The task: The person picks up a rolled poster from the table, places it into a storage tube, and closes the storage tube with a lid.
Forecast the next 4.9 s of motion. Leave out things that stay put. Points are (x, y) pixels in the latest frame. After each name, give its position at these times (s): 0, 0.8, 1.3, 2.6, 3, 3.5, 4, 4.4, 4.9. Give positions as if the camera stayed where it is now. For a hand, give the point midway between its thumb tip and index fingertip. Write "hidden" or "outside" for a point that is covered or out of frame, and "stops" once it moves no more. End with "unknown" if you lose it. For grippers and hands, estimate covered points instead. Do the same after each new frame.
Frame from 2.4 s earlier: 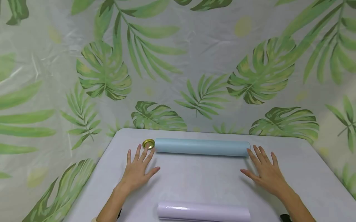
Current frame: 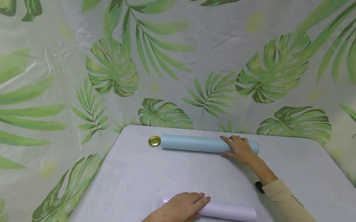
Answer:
light blue storage tube: (209, 144) (224, 143) (246, 144) (252, 155) (249, 155) (243, 158) (235, 159) (232, 161) (232, 161)
rolled lavender poster: (209, 210) (192, 188) (167, 174) (155, 155) (156, 156) (160, 158) (165, 159) stops
left hand: (207, 205) (192, 186) (170, 174) (152, 156) (154, 156) (158, 157) (163, 158) (167, 159) (165, 156)
right hand: (223, 145) (240, 145) (263, 147) (269, 158) (265, 159) (261, 159) (254, 161) (251, 162) (250, 162)

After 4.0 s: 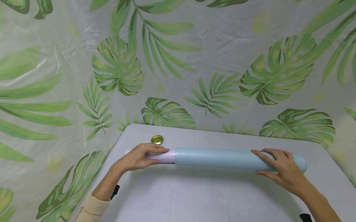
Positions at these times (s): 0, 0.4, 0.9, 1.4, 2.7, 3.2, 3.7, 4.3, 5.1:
light blue storage tube: (238, 160) (235, 161) (235, 161) (241, 160) (233, 161) (228, 161) (226, 161) (230, 161) (233, 162)
left hand: (167, 156) (170, 158) (168, 155) (140, 143) (160, 149) (166, 150) (169, 150) (159, 145) (163, 138)
right hand: (257, 162) (254, 162) (253, 162) (260, 163) (251, 164) (246, 164) (245, 164) (248, 164) (251, 165)

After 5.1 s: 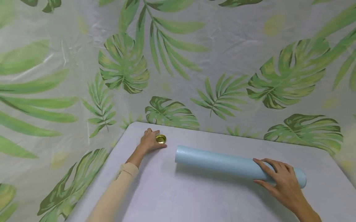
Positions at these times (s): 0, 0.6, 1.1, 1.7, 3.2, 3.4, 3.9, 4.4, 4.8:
light blue storage tube: (238, 166) (239, 167) (238, 165) (235, 165) (232, 167) (232, 166) (231, 168) (232, 171) (230, 168)
round gold lid: (161, 139) (163, 139) (170, 142) (173, 150) (170, 152) (170, 151) (169, 152) (170, 152) (168, 150)
left hand: (166, 138) (169, 140) (174, 142) (177, 149) (175, 151) (174, 149) stops
right hand: (256, 170) (257, 171) (258, 170) (254, 169) (249, 172) (249, 170) (248, 173) (248, 175) (246, 172)

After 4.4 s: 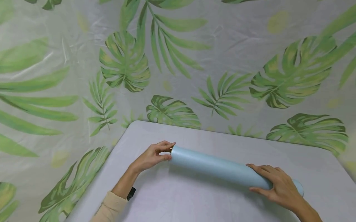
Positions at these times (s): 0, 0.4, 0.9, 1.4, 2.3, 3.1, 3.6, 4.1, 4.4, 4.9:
light blue storage tube: (234, 171) (231, 168) (232, 167) (234, 173) (236, 174) (231, 173) (234, 174) (230, 172) (226, 171) (226, 166)
round gold lid: (171, 152) (169, 150) (169, 152) (171, 155) (172, 159) (169, 155) (170, 159) (169, 159) (168, 158) (169, 156)
left hand: (176, 149) (174, 148) (173, 151) (176, 153) (177, 157) (174, 155) (175, 155) (175, 154) (175, 153) (176, 151)
right hand: (250, 176) (248, 173) (247, 172) (251, 178) (251, 177) (247, 176) (248, 177) (243, 173) (240, 171) (238, 164)

